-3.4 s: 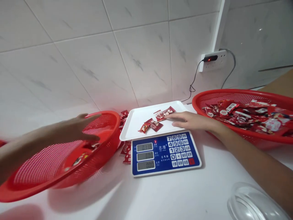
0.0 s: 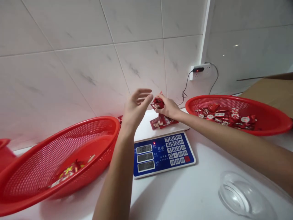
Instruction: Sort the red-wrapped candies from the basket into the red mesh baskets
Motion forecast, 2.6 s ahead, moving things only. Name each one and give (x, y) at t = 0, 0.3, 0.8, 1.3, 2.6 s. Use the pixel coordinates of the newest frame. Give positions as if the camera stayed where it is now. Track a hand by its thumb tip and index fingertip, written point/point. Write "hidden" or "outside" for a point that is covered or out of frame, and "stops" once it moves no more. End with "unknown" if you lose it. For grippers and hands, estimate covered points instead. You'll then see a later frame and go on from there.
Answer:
handful of red-wrapped candies: (160, 110) (162, 105) (156, 110) (161, 122) (161, 122)
left hand: (154, 94)/(152, 92) (140, 88)/(140, 86) (147, 92)/(148, 92) (153, 95)/(153, 93) (160, 102)/(155, 96)
right hand: (155, 111)/(153, 101) (156, 101)/(159, 93) (146, 110)/(150, 103) (177, 86)/(180, 90) (187, 93)/(187, 95)

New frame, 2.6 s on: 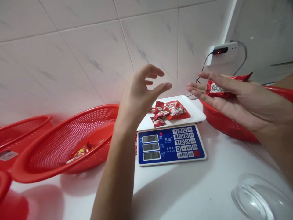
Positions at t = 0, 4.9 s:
left hand: (171, 86)/(165, 79) (167, 85)/(161, 74)
right hand: (207, 74)/(207, 77) (233, 73)/(239, 69)

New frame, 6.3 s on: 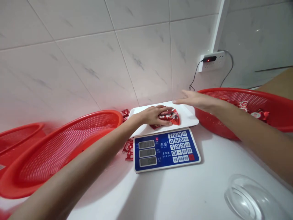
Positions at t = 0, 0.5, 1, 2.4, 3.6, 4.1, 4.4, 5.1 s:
handful of red-wrapped candies: (168, 117) (165, 114) (117, 95) (101, 135) stops
handful of red and gold candies: hidden hidden hidden hidden (238, 106) (169, 106) (162, 113) (165, 118)
left hand: (171, 125)/(172, 109) (166, 118)/(169, 108) (123, 98)/(124, 86) (142, 110)/(138, 103) (144, 75)/(146, 69) (153, 84)/(152, 79) (150, 87)/(150, 84) (158, 78)/(158, 79)
right hand: (173, 102)/(178, 91) (174, 118)/(172, 103) (176, 116)/(172, 103) (184, 114)/(179, 102) (230, 103)/(237, 100) (167, 101)/(167, 95) (157, 109)/(157, 106) (208, 76)/(212, 80)

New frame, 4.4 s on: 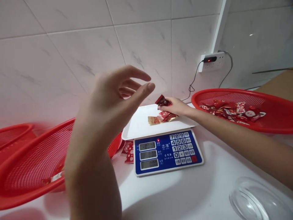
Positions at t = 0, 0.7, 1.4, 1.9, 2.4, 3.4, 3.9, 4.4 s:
handful of red and gold candies: (163, 113) (167, 118) stops
dark red wrapped candy: hidden (242, 67) (158, 97) (147, 104) (149, 121) stops
bunch of red and maroon candy packets: hidden hidden hidden hidden (228, 102) (221, 76) (190, 108) (184, 105)
left hand: (156, 84)/(155, 81) (166, 74)/(165, 76) (161, 102)/(161, 102) (149, 106)/(149, 102) (144, 93)/(144, 88) (157, 83)/(157, 87) (185, 105)/(191, 105) (181, 110)/(190, 99)
right hand: (158, 108)/(158, 105) (217, 74)/(221, 78) (204, 100)/(201, 99) unknown

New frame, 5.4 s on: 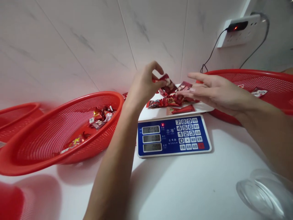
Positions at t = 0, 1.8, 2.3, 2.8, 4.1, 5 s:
small bunch of red and white candies: hidden hidden hidden (250, 69) (205, 78) hidden
left hand: (165, 85)/(165, 76) (171, 63)/(169, 62) (171, 65)/(170, 65) (167, 60)/(166, 60) (219, 84)/(232, 73) (176, 97)/(167, 78)
right hand: (186, 90)/(181, 75) (237, 112)/(227, 106) unknown

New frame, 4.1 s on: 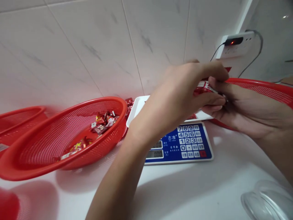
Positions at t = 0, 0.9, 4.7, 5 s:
left hand: (219, 95)/(230, 86) (178, 105)/(169, 86) unknown
right hand: (201, 80)/(208, 85) (196, 100)/(190, 86) unknown

